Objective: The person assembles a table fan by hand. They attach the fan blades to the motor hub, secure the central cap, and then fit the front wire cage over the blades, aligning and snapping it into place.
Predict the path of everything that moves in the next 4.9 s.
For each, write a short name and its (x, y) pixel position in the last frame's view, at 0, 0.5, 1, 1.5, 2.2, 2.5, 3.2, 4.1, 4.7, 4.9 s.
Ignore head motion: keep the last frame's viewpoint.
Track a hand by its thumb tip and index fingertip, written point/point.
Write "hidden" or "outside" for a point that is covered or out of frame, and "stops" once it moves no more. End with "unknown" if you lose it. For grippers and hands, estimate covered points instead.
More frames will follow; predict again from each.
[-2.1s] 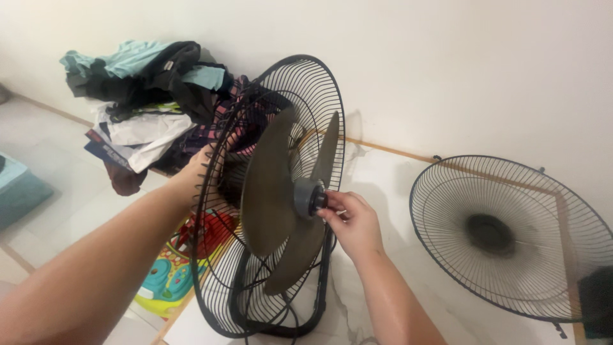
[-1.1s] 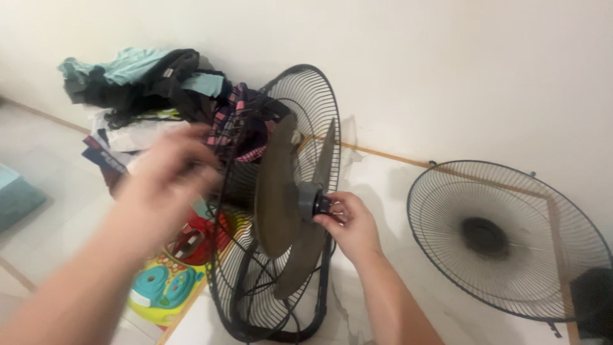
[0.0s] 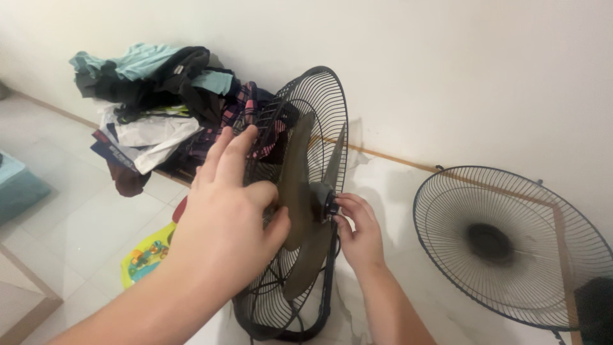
gray fan blades: (316, 202) (317, 200) (317, 200) (317, 204) (322, 213) (316, 210) (318, 210) (327, 212) (324, 212) (317, 210)
small black hub cap: (331, 205) (331, 205) (330, 211) (448, 307) stops
left hand: (281, 213)/(266, 206) (286, 215)/(268, 211) (289, 212)/(271, 210) (220, 186)/(226, 127) (242, 225)/(261, 171) (241, 226)/(263, 171) stops
right hand: (336, 216)/(338, 199) (339, 202)/(340, 210) (326, 224)/(329, 214) (322, 230)/(326, 187) (340, 194)/(336, 225) (327, 242)/(341, 187) (320, 234)/(325, 191) (353, 203)/(340, 243) (345, 228)/(360, 201) (324, 231)/(330, 193)

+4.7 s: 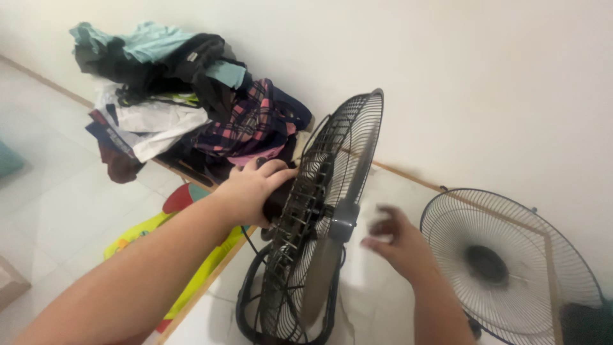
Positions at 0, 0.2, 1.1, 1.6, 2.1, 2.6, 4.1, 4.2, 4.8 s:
right hand: (364, 239)/(378, 214) (347, 242)/(356, 204) (352, 241)/(361, 211) (361, 244)/(353, 236) (349, 248)/(361, 209) (354, 239)/(366, 203) (362, 239)/(371, 207) (345, 250)/(357, 207) (350, 236)/(353, 225)

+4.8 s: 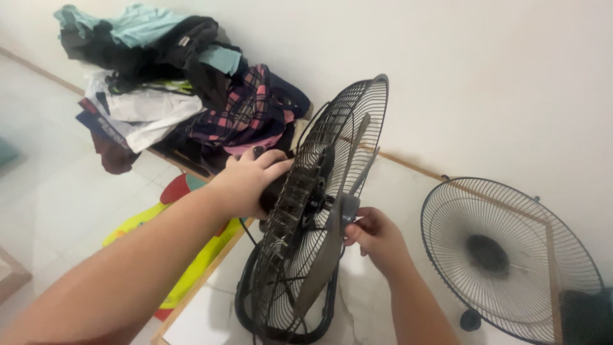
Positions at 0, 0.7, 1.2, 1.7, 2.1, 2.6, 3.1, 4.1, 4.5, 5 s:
black table fan body with rear wire cage: (299, 205) (297, 204) (291, 202) (298, 207) (297, 205) (297, 207) (298, 207) (304, 226) stops
small black hub cap: (470, 320) (470, 320) (470, 320) (470, 320) (476, 326) (459, 316) (393, 251) (365, 230) (363, 232) (359, 231)
left hand: (261, 219)/(291, 164) (260, 217)/(288, 164) (256, 198)/(279, 171) (263, 211)/(292, 163) (266, 210)/(291, 165) (260, 219)/(286, 168) (259, 222)/(284, 159) (341, 196)/(319, 188) (336, 209)/(317, 199) (337, 209)/(323, 195)
right hand: (349, 227)/(352, 215) (343, 228)/(354, 204) (440, 282)/(457, 289) (470, 310)/(513, 326) (451, 315)/(484, 325) (436, 305)/(440, 308) (396, 242)/(379, 230) (357, 234)/(362, 214) (355, 237)/(362, 215) (352, 232)/(358, 214)

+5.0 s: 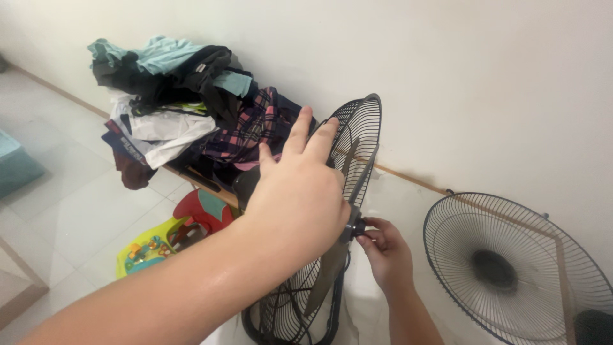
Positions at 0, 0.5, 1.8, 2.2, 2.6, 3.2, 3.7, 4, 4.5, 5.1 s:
right hand: (360, 238)/(366, 221) (372, 219)/(366, 240) (363, 237)/(366, 221) (364, 217)/(359, 228) (367, 218)/(359, 219) (367, 206)/(359, 238) (361, 239)/(369, 218) (361, 223)/(361, 220) (371, 218)/(360, 223) (368, 208)/(354, 242)

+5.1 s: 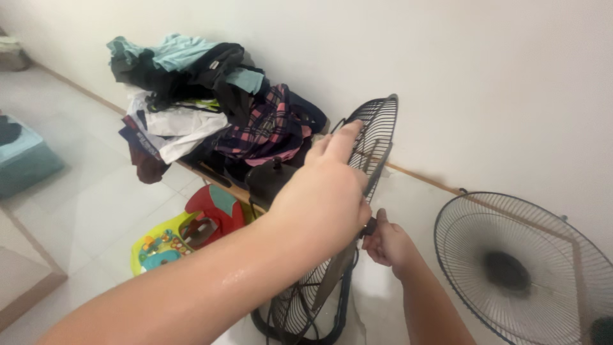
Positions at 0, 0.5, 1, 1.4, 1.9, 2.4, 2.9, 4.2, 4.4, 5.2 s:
black table fan body with rear wire cage: (318, 222) (318, 220) (319, 222) (320, 214) (322, 218) (322, 204) (326, 211) (333, 207) (334, 209) (337, 218)
gray fan blades: (355, 227) (356, 226) (356, 227) (358, 220) (360, 224) (364, 211) (363, 222) (368, 216) stops
left hand: (356, 207)/(351, 200) (355, 204)/(348, 201) (355, 205)/(348, 198) (364, 211)/(355, 201) (360, 210)/(353, 202) (373, 209)/(358, 205) (363, 210)/(357, 203) (373, 210)/(362, 204) (371, 207)/(360, 205) (381, 192)/(365, 162)
right hand: (383, 209)/(368, 242) (373, 230)/(375, 219) (379, 235)/(383, 220) (372, 224)/(374, 218) (374, 243)/(378, 218) (381, 229)/(378, 221) (384, 238)/(385, 222) (381, 221)/(379, 228) (381, 216)/(378, 233) (380, 239)/(381, 226)

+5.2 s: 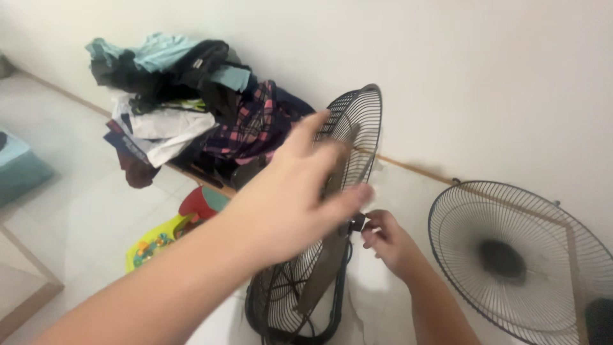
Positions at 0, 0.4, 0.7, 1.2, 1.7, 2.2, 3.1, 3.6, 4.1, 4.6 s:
black table fan body with rear wire cage: (308, 218) (302, 205) (308, 206) (312, 205) (315, 208) (330, 214) (345, 210) (346, 209) (300, 199) (300, 199)
gray fan blades: (343, 222) (343, 222) (343, 222) (343, 222) (343, 206) (361, 217) (380, 218) (373, 210) (332, 200) (332, 200)
small black hub cap: (357, 222) (363, 213) (400, 236) (382, 277) (382, 277) (382, 277) (382, 277) (382, 277) (382, 277) (397, 265)
left hand: (354, 189)/(338, 157) (268, 212)/(286, 159) (274, 230)/(301, 168) (286, 169)/(274, 122) (267, 147)/(270, 163) (268, 146)/(271, 164) (274, 146)/(284, 165) (272, 144)/(277, 158) (248, 176)/(225, 131) (342, 229)/(308, 183)
right hand: (366, 233)/(367, 219) (357, 229)/(364, 202) (387, 247)/(401, 237) (379, 269)/(402, 228) (338, 235)/(361, 196) (355, 240)/(359, 224) (372, 215)/(371, 203) (392, 198)/(365, 223) (389, 266)/(397, 250) (395, 271)/(398, 260)

